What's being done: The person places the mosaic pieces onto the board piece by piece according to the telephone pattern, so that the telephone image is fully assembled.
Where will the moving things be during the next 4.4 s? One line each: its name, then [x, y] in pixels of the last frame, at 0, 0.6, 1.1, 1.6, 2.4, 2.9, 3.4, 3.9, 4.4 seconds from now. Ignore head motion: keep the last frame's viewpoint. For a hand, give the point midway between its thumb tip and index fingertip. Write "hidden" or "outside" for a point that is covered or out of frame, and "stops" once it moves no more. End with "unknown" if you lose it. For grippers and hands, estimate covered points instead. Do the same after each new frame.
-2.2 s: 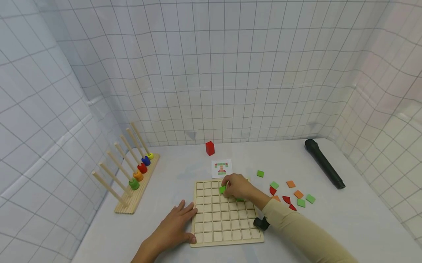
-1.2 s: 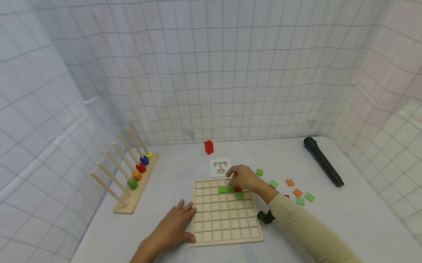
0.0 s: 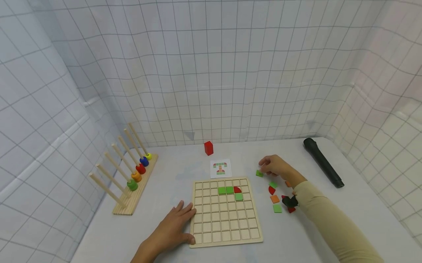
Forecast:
green square mosaic tile: [259, 173] [259, 173] [259, 172] [257, 168] [248, 161] [229, 171] [220, 182] [217, 189] [215, 190]
right hand: [252, 167] [253, 174] [253, 173] [249, 168] [241, 160] [222, 171] [213, 182] [209, 190] [209, 192]

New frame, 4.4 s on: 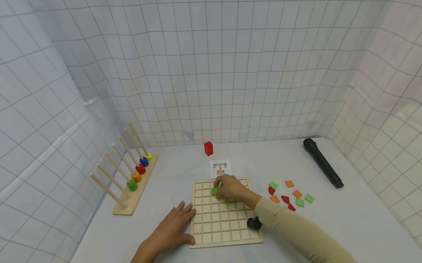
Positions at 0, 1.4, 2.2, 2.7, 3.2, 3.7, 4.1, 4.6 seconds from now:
red quarter-circle mosaic tile: [286, 199] [286, 199] [286, 199] [286, 199] [283, 198] [283, 193] [281, 181] [272, 168]
right hand: [208, 192] [209, 185] [270, 169] [278, 183] [276, 198] [273, 194] [273, 182] [264, 169]

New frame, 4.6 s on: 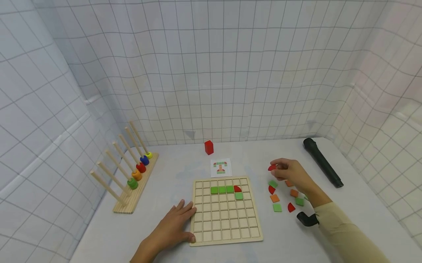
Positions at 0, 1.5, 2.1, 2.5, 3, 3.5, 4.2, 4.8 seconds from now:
red quarter-circle mosaic tile: [272, 167] [227, 177] [215, 176] [221, 157] [214, 169] [206, 183] [206, 191] [206, 191]
right hand: [264, 168] [220, 178] [207, 175] [213, 159] [207, 168] [199, 183] [200, 191] [200, 191]

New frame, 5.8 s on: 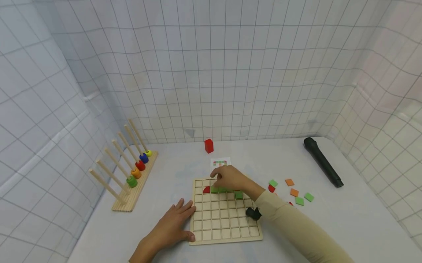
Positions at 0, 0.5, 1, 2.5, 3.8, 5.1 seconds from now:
light green square mosaic tile: [309, 197] [309, 197] [309, 197] [309, 197] [308, 183] [238, 172]
right hand: [206, 181] [245, 168] [279, 174] [300, 198] [301, 183] [231, 171]

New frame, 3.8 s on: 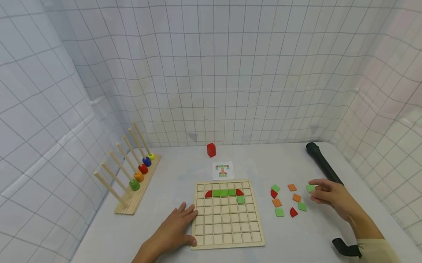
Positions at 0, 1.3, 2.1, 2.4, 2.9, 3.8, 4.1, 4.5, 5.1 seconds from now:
light green square mosaic tile: [311, 188] [240, 176] [221, 179] [215, 185] [211, 196] [209, 200] stops
right hand: [303, 187] [234, 175] [215, 180] [209, 185] [204, 197] stops

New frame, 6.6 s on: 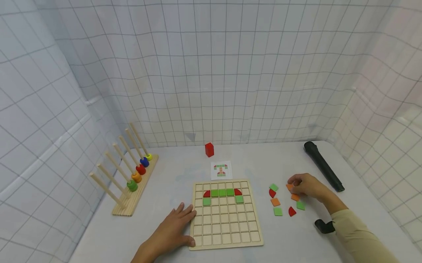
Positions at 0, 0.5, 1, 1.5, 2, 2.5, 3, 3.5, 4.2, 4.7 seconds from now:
orange square mosaic tile: [290, 187] [291, 187] [293, 181] [289, 174] [272, 174] [248, 180] [230, 190] [224, 199] stops
right hand: [282, 188] [284, 188] [284, 180] [282, 173] [265, 173] [241, 180] [224, 191] [217, 199] [218, 200] [232, 183]

